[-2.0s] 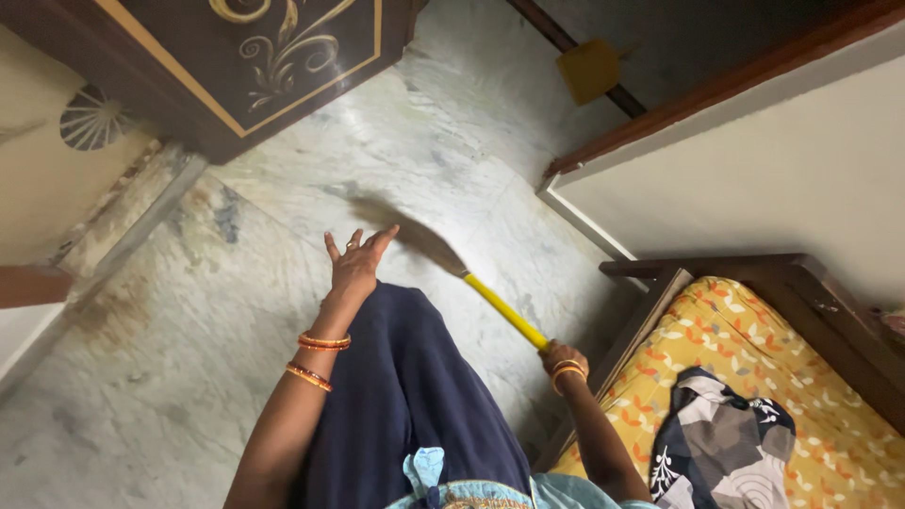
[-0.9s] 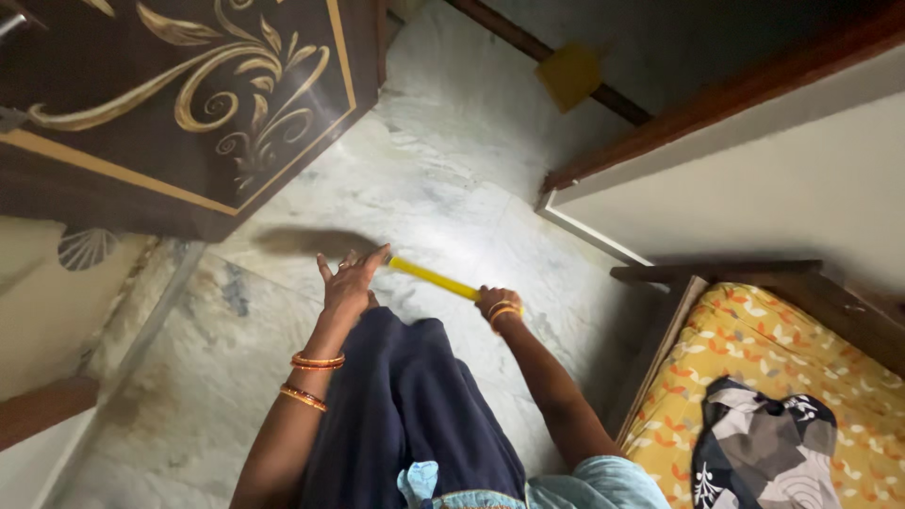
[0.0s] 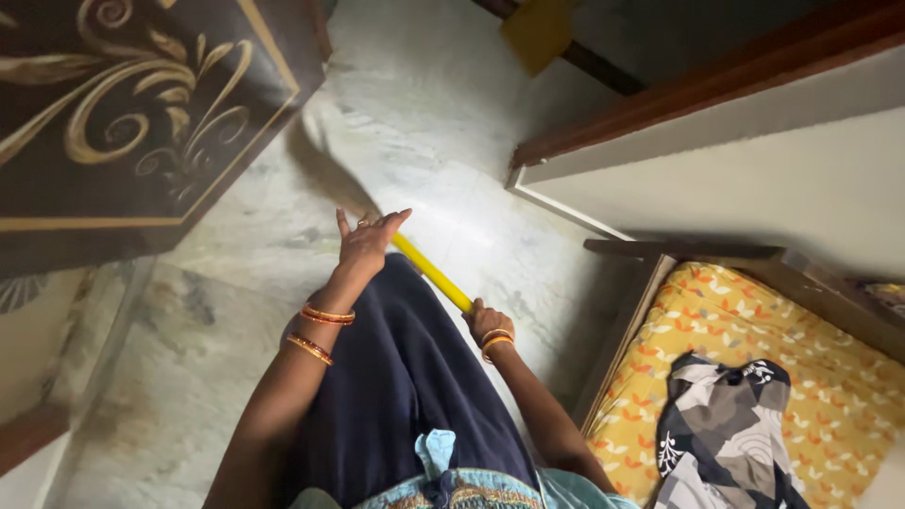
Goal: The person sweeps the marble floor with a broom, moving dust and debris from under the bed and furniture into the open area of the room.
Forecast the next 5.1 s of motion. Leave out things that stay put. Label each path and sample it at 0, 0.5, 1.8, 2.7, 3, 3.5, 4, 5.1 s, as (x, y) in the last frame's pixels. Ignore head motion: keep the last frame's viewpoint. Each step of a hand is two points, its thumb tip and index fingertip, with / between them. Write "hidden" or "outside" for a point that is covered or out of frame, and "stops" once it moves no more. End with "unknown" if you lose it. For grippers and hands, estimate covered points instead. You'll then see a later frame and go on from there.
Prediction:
grass broom with yellow handle: (394, 238) (499, 194) (501, 144) (475, 121) (451, 165) (495, 164) (486, 291) (503, 123)
left hand: (374, 239)/(406, 209) (387, 223)/(422, 194) (395, 176)/(440, 152) (373, 143)/(419, 122) (405, 146)/(453, 133) (400, 153)/(447, 143) (429, 166)/(475, 164) (413, 161)/(464, 150)
right hand: (463, 314)/(478, 308) (523, 274)/(535, 280) (510, 250)/(523, 257) (470, 211)/(481, 223) (478, 270)/(492, 277) (492, 269)/(502, 281) (447, 419)/(436, 431) (472, 180)/(451, 180)

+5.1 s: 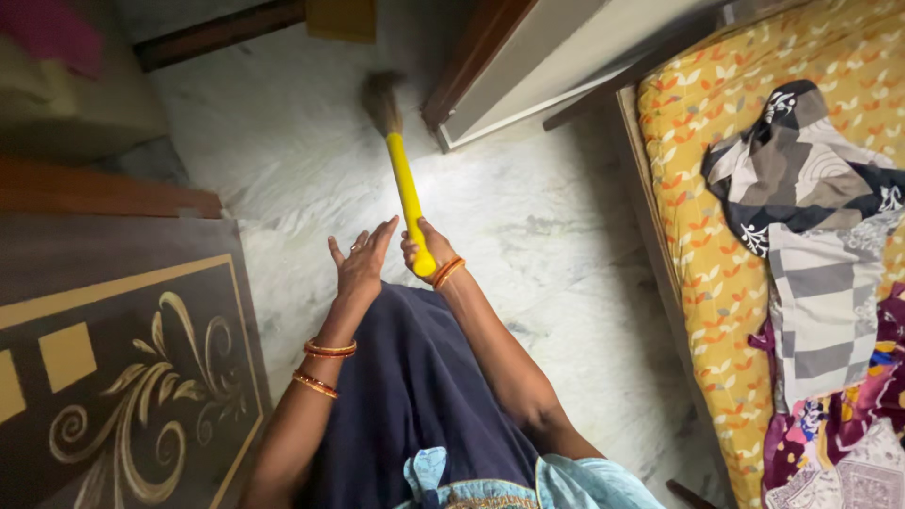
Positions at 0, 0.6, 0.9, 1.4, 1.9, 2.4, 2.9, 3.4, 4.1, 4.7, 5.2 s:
grass broom with yellow handle: (397, 153) (423, 221) (487, 294) (466, 285) (390, 249) (413, 308) (322, 235) (373, 261) (374, 297) (464, 370) (439, 334)
left hand: (367, 264)/(393, 220) (377, 257)/(407, 214) (402, 264)/(441, 229) (379, 332)/(417, 297) (401, 325)/(442, 301) (374, 311)/(418, 293) (362, 313)/(410, 295) (353, 307)/(393, 284) (361, 306)/(403, 289) (377, 318)/(428, 311) (378, 336)/(432, 333)
right hand: (420, 219)/(406, 235) (462, 349)/(461, 347) (510, 455)/(515, 450) (473, 382)/(485, 377) (402, 351)/(419, 340) (404, 427)/(415, 422) (339, 352)/(357, 340) (352, 355)/(360, 361) (354, 390)/(362, 391) (399, 499)/(413, 500) (376, 414)/(395, 415)

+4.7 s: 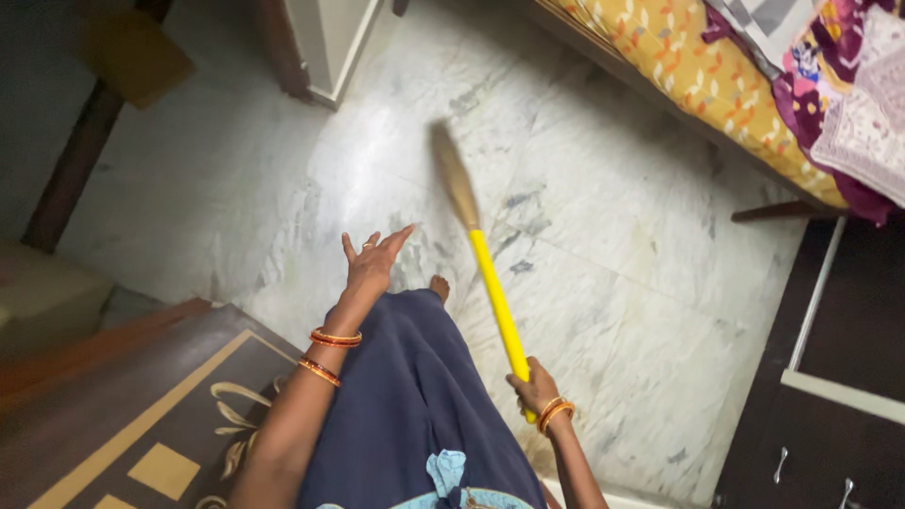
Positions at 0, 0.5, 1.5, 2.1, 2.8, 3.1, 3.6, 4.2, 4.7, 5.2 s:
grass broom with yellow handle: (481, 250) (444, 244) (568, 413) (489, 302) (582, 359) (559, 362) (537, 281) (606, 439) (564, 337) (649, 454)
left hand: (374, 265)/(408, 226) (387, 277)/(426, 240) (458, 327)/(509, 316) (512, 356)/(566, 352) (511, 361)/(561, 359) (530, 361)/(580, 367) (552, 334)/(602, 338) (569, 341)/(619, 352) (593, 371)/(637, 382) (621, 402)/(665, 415)
right hand: (509, 377)/(521, 370) (447, 339)/(463, 329) (504, 420)/(501, 425) (462, 393)/(474, 386) (513, 445)/(526, 443) (502, 421)/(514, 421) (494, 396)/(513, 385) (542, 439)/(536, 443) (504, 401)/(509, 402) (558, 491)/(562, 498)

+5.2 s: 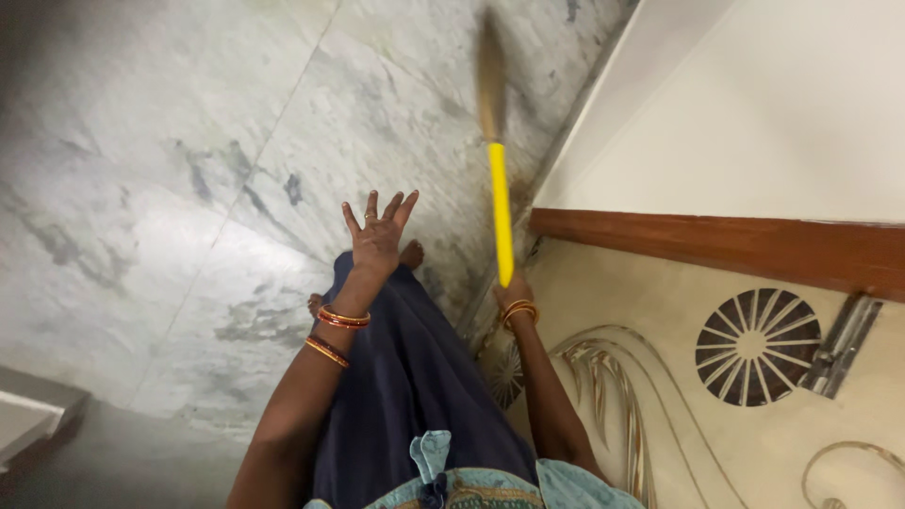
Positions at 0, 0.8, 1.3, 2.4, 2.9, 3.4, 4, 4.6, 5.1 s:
grass broom with yellow handle: (496, 153) (395, 166) (504, 103) (410, 89) (574, 53) (485, 54) (466, 13) (598, 4) (447, 35)
left hand: (390, 240)/(413, 190) (438, 219)/(465, 169) (447, 179)/(484, 140) (439, 117)/(475, 69) (449, 111)/(487, 67) (467, 87)/(495, 39) (497, 59)/(524, 2) (522, 34)/outside (538, 19)/outside
right hand: (496, 284)/(508, 275) (453, 257)/(457, 239) (527, 230)/(537, 223) (488, 195)/(488, 178) (556, 158)/(565, 156) (506, 143)/(511, 137) (550, 129)/(556, 109) (594, 83)/(602, 77) (536, 109)/(529, 98)

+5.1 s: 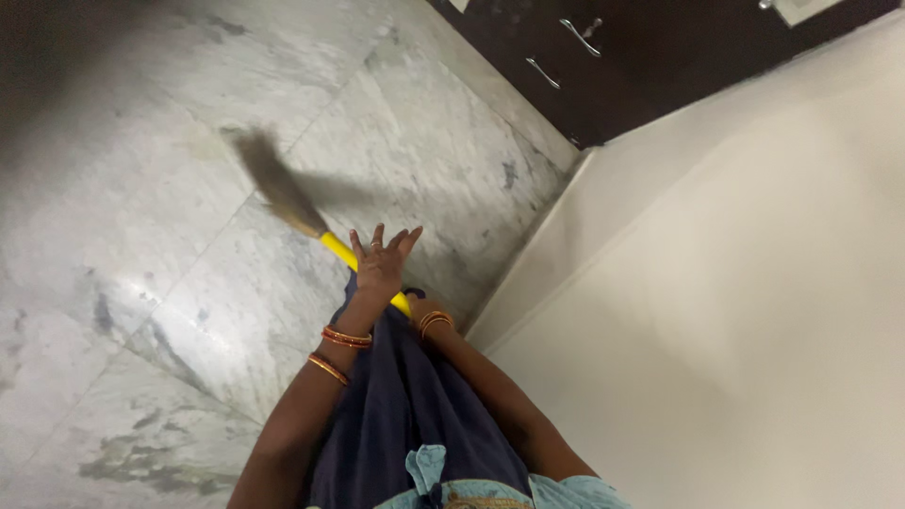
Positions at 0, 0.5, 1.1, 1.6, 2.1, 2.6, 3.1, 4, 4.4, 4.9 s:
grass broom with yellow handle: (330, 240) (475, 179) (466, 154) (319, 190) (363, 77) (385, 85) (295, 105) (361, 25) (263, 123) (263, 93)
left hand: (389, 264)/(418, 225) (401, 237)/(437, 201) (396, 222)/(423, 177) (365, 196)/(387, 147) (382, 159)/(363, 119) (321, 143)/(320, 84) (339, 126)/(332, 67) (341, 128)/(328, 73) (323, 137)/(300, 89) (299, 153)/(269, 105)
right hand: (412, 316)/(411, 299) (479, 301)/(489, 288) (469, 239)/(481, 231) (397, 247)/(398, 237) (458, 190)/(460, 165) (446, 157)/(449, 139) (428, 147)/(413, 125) (445, 85)/(437, 65) (375, 130)/(357, 120) (408, 109)/(392, 96)

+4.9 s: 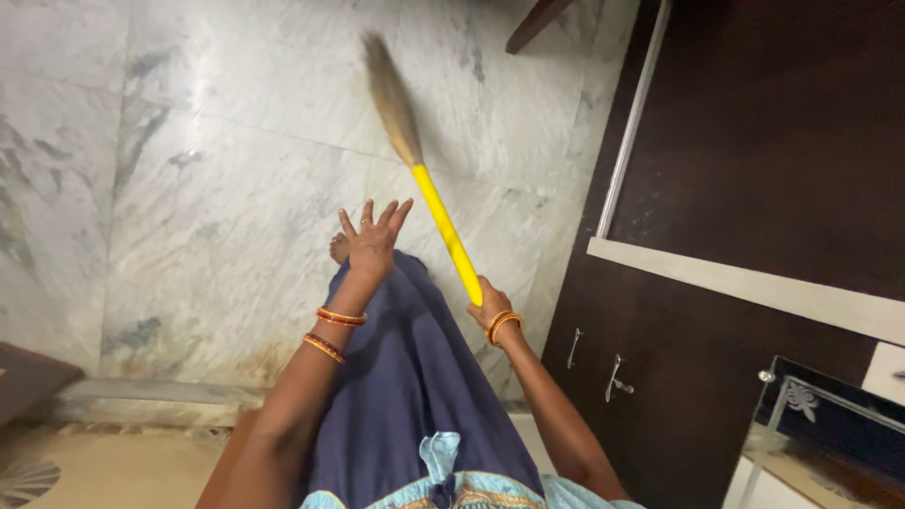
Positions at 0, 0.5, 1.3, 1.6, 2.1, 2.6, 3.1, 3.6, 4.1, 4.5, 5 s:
grass broom with yellow handle: (420, 173) (346, 189) (469, 147) (381, 142) (456, 45) (455, 89) (385, 88) (443, 107) (388, 158) (413, 180) (534, 224)
left hand: (380, 239)/(408, 199) (378, 228)/(406, 186) (354, 195)/(386, 149) (372, 175)/(400, 129) (407, 143)/(429, 83) (431, 140)/(449, 79) (427, 137)/(448, 87) (442, 157)/(450, 102) (447, 183)/(452, 140) (441, 250)/(462, 213) (498, 259)/(530, 226)
right hand: (470, 304)/(475, 281) (411, 281)/(412, 269) (466, 238)/(476, 228) (436, 242)/(439, 222) (511, 186)/(515, 154) (498, 185)/(500, 166) (489, 191)/(484, 154) (512, 197)/(508, 171) (465, 236)/(470, 214) (485, 260)/(495, 249) (565, 346)/(570, 335)

